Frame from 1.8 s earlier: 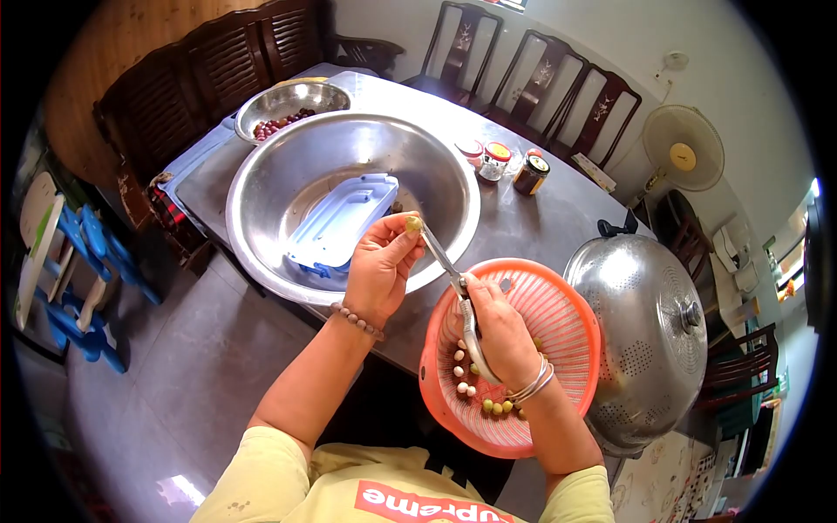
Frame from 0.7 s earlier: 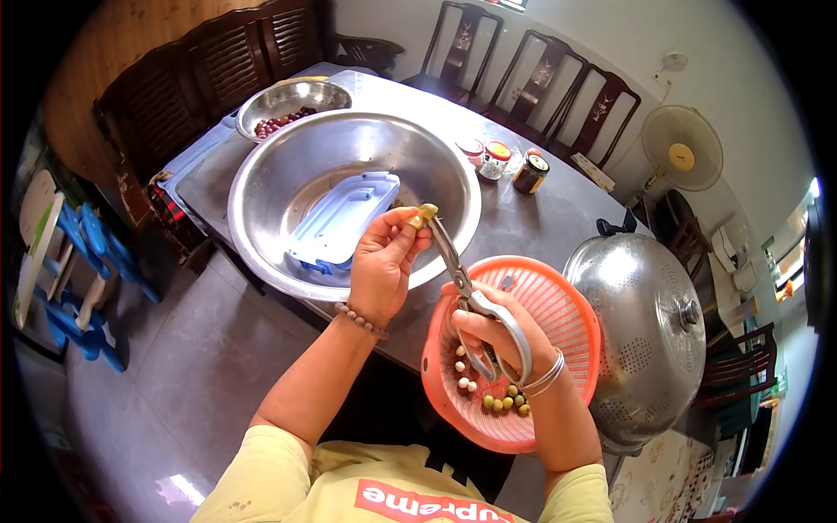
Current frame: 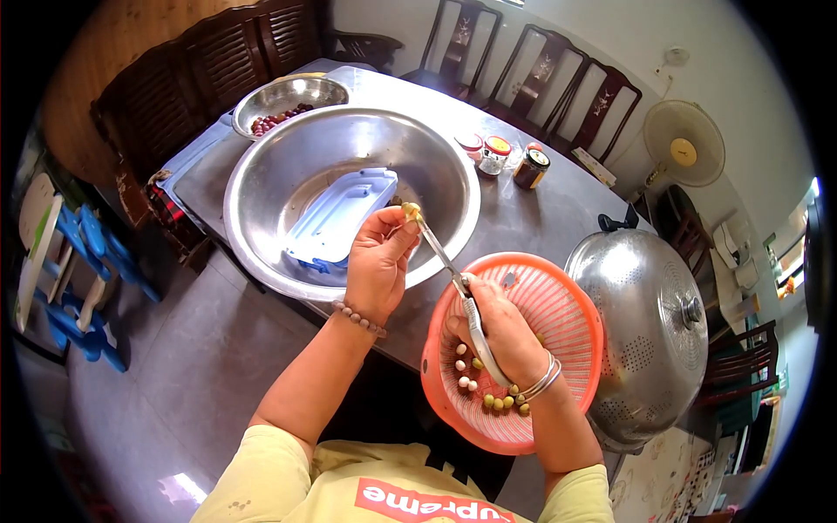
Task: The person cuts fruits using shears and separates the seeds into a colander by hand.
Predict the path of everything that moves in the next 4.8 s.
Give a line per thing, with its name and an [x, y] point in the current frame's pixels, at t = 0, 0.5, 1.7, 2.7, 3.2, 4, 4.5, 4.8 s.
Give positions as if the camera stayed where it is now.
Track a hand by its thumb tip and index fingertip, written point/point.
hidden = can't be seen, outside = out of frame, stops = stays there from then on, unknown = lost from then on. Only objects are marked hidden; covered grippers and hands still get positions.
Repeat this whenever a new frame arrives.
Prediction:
metal kitchen shears: [459, 282] [460, 286] [476, 280] [611, 361] [606, 373] [591, 374] [591, 360] [597, 359]
orange plastic colander: [511, 353] [511, 353] [511, 353] [543, 366] [551, 371] [547, 371] [532, 368] [536, 367]
single yellow-green lotus seed: [412, 212] [411, 210] [386, 209] hidden hidden hidden hidden hidden
handful of green lotus seeds: [504, 403] [504, 403] [504, 403] [504, 403] [504, 403] [504, 403] [517, 420] [529, 414]
left hand: [406, 225]/[403, 212] [408, 225]/[405, 214] [378, 210]/[383, 205] [475, 347]/[487, 341] [474, 370]/[478, 368] [496, 418]/[501, 408] [510, 425]/[531, 421] [536, 426]/[539, 420]
right hand: [456, 320]/[463, 283] [453, 322]/[454, 304] [475, 317]/[476, 285] [588, 390]/[602, 360] [583, 397]/[601, 376] [573, 396]/[593, 365] [570, 376]/[585, 354] [577, 372]/[587, 360]

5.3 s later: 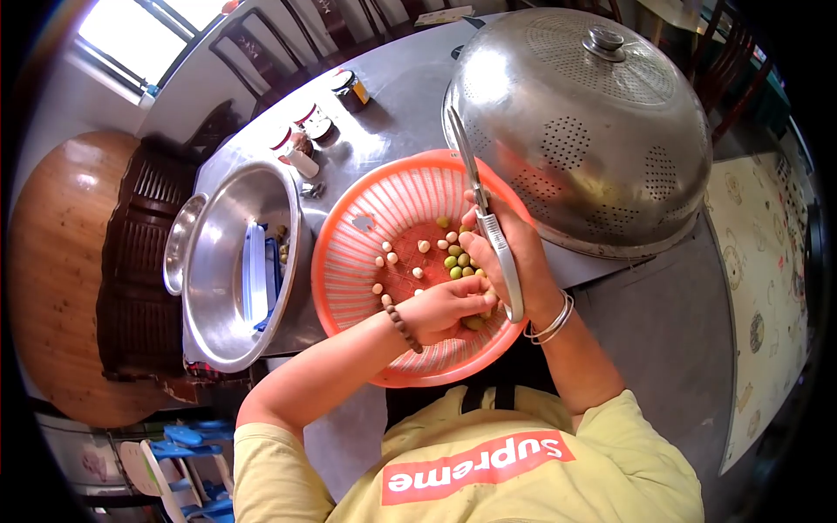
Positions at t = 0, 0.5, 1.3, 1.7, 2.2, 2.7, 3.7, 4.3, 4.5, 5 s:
metal kitchen shears: [481, 201] [478, 198] [466, 200] [462, 200] [463, 203] [461, 205] [457, 205] [451, 204] stops
orange plastic colander: [425, 268] [414, 269] [415, 265] [415, 265] [416, 265] [417, 264] [413, 266] [408, 266] [407, 267] [399, 269]
handful of green lotus seeds: [473, 316] [361, 254] hidden hidden hidden hidden hidden hidden hidden [231, 262]
left hand: [493, 299]/[500, 295] [333, 222]/[360, 224] [396, 282]/[402, 280] [401, 284]/[403, 279] [416, 254]/[411, 253] [414, 257]/[407, 256] [410, 259]/[412, 250] [414, 257]/[408, 253] [405, 250]/[401, 247] [245, 258]/[236, 263]
right hand: [465, 237]/[470, 214] [464, 232]/[467, 216] [454, 241]/[450, 206] [446, 234]/[452, 223] [451, 242]/[449, 208] [449, 241]/[448, 210] [445, 241]/[443, 211] [438, 243]/[439, 209] [438, 243]/[440, 218] [435, 235]/[440, 223]

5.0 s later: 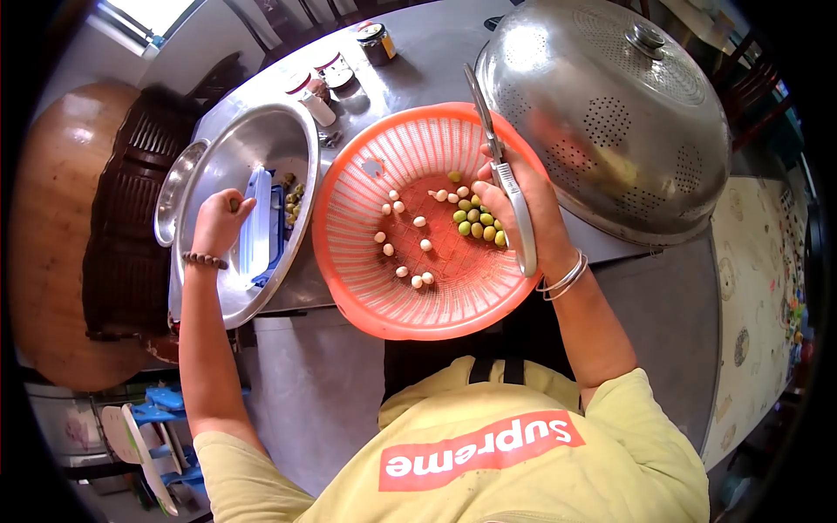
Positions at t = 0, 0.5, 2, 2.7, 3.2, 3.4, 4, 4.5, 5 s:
metal kitchen shears: [497, 153] [491, 156] [488, 159] [488, 158] [486, 156] [485, 156] [485, 158] [480, 148] [475, 146]
orange plastic colander: [432, 221] [434, 221] [437, 220] [438, 219] [436, 218] [436, 218] [434, 217] [417, 221] [413, 224]
handful of green lotus seeds: [234, 205] hidden hidden hidden hidden hidden hidden [246, 218] [261, 188]
left hand: [251, 202]/[240, 207] [427, 235]/[437, 220] [433, 275]/[428, 269] [478, 273]/[481, 266] [472, 265]/[468, 262] [471, 271]/[470, 266] [428, 210]/[423, 204] [259, 219]/[248, 220] [287, 179]/[293, 183]
right hand: [480, 187]/[486, 175] [474, 193]/[479, 171] [472, 195]/[476, 184] [468, 195]/[476, 178] [467, 194]/[476, 174] [466, 194]/[474, 174] [465, 203]/[464, 181] [473, 186]/[468, 151] [463, 186]/[462, 150]

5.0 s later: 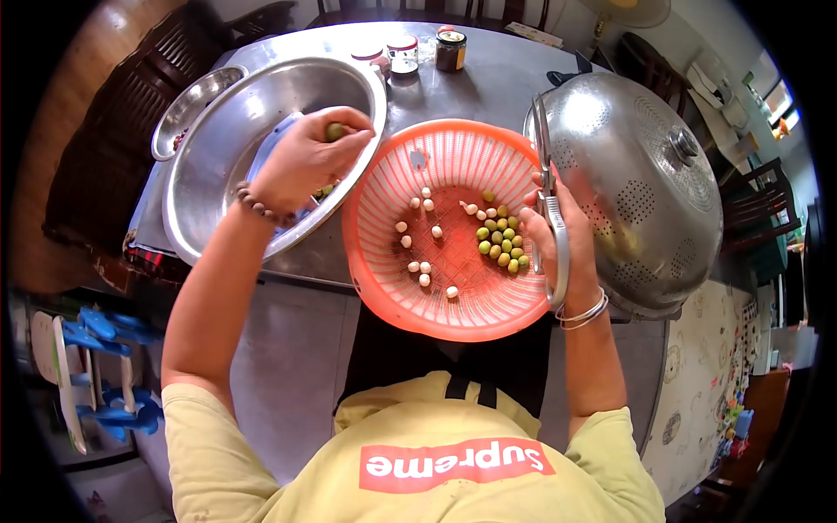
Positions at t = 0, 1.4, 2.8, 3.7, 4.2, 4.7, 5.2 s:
metal kitchen shears: [548, 184] [452, 168] [363, 155] [360, 161] stops
handful of green lotus seeds: [335, 133] [394, 165] [296, 167] stops
left hand: [370, 137]/[371, 144] [390, 133]/[400, 126] [291, 136]/[297, 126] [299, 139]/[305, 134] [297, 141]/[299, 134] [296, 137]/[300, 129] [294, 140]/[295, 137]
right hand: [527, 214]/[533, 183] [446, 197]/[452, 162] [377, 180]/[370, 145] [385, 182]/[368, 155] [381, 187]/[370, 168] [380, 180]/[365, 150] [388, 185]/[372, 162]

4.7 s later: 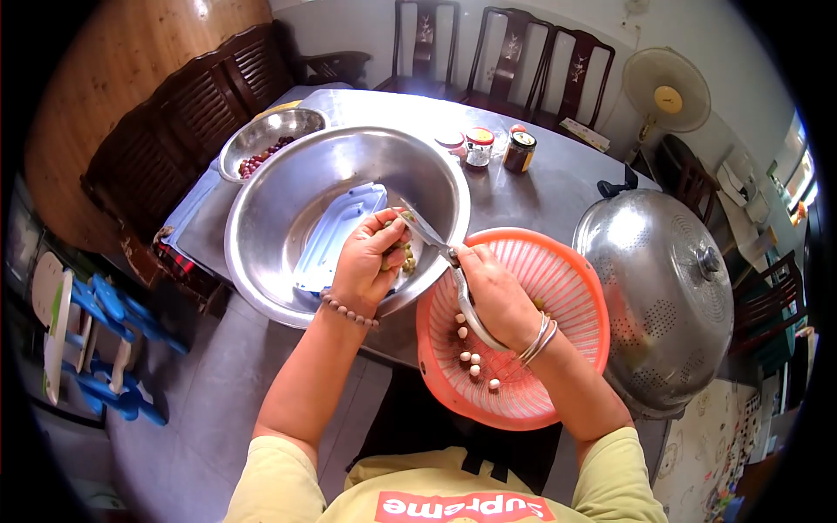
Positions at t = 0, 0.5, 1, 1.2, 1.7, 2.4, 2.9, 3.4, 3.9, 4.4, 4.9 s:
handful of green lotus seeds: [391, 247] [391, 248] [391, 240] [391, 244] [392, 242] [393, 239] [389, 239] [387, 240] [387, 240] [384, 234] [382, 232]
left hand: [396, 220]/[400, 213] [394, 223]/[394, 219] [390, 214]/[396, 213] stops
right hand: [465, 280]/[456, 250] [469, 285]/[459, 262] [473, 280]/[461, 252] [471, 279]/[457, 249] [470, 281]/[458, 252] [471, 281]/[457, 253] [465, 283]/[456, 260] [460, 286]/[450, 269] [457, 292]/[451, 280] [454, 292]/[453, 270] [464, 285]/[454, 257]

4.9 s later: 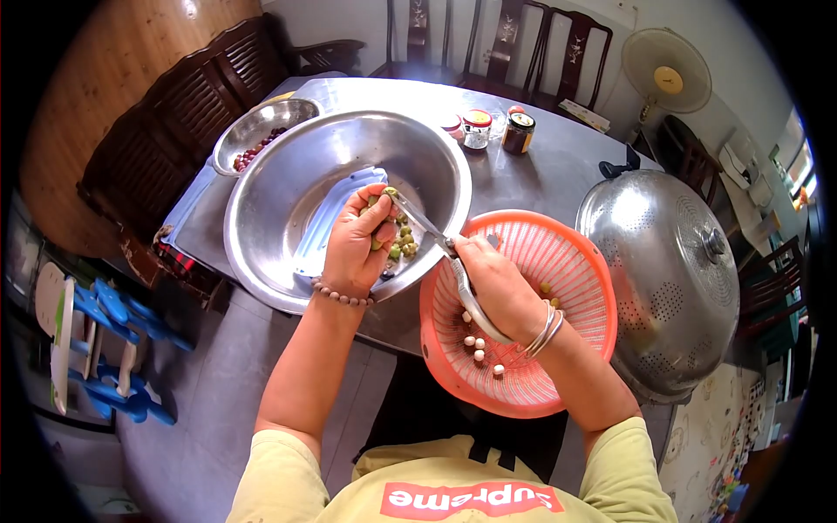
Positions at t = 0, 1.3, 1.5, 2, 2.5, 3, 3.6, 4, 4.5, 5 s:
right hand: [465, 270]/[454, 241] [459, 272]/[453, 242] [457, 272]/[451, 242] [456, 276]/[451, 253] [445, 278]/[450, 255] [454, 274]/[451, 253] [449, 277]/[452, 266] [438, 285]/[448, 274] [442, 277]/[451, 265] [439, 287]/[439, 265]

